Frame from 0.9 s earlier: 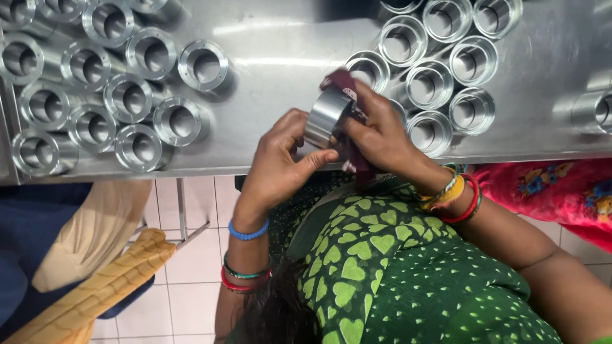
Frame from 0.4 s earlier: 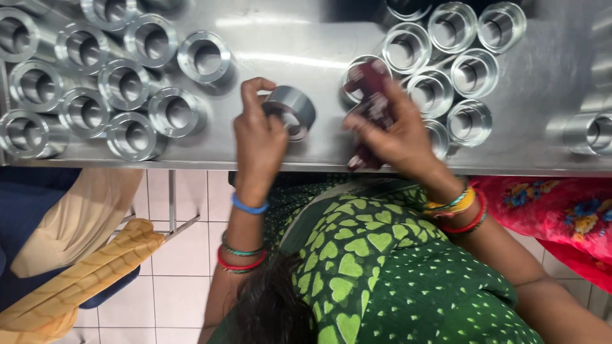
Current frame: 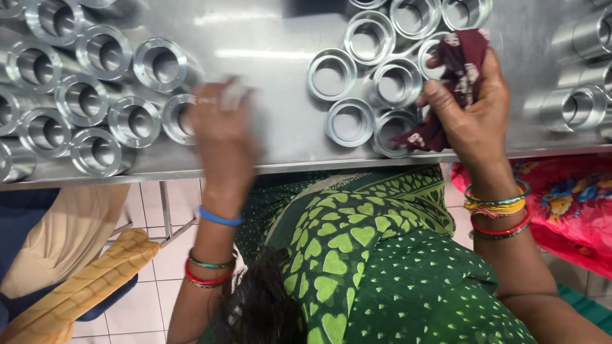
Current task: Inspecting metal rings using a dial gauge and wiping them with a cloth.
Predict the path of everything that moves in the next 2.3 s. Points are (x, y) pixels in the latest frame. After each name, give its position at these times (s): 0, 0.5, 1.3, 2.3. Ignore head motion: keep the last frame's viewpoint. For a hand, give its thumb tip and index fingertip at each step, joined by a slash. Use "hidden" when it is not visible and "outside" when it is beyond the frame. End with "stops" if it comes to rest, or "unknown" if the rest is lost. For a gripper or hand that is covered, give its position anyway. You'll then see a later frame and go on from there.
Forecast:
maroon patterned cloth: (457, 86) (353, 122) (357, 107) (417, 95)
shiny metal ring: (350, 122) (314, 129) (336, 112) (224, 60)
left hand: (253, 126)/(263, 100) (322, 142)/(317, 121) (338, 155)/(329, 132) (332, 111)/(343, 88)
right hand: (426, 82)/(445, 57) (337, 136)/(326, 114) (350, 121)/(343, 80) (397, 94)/(410, 64)

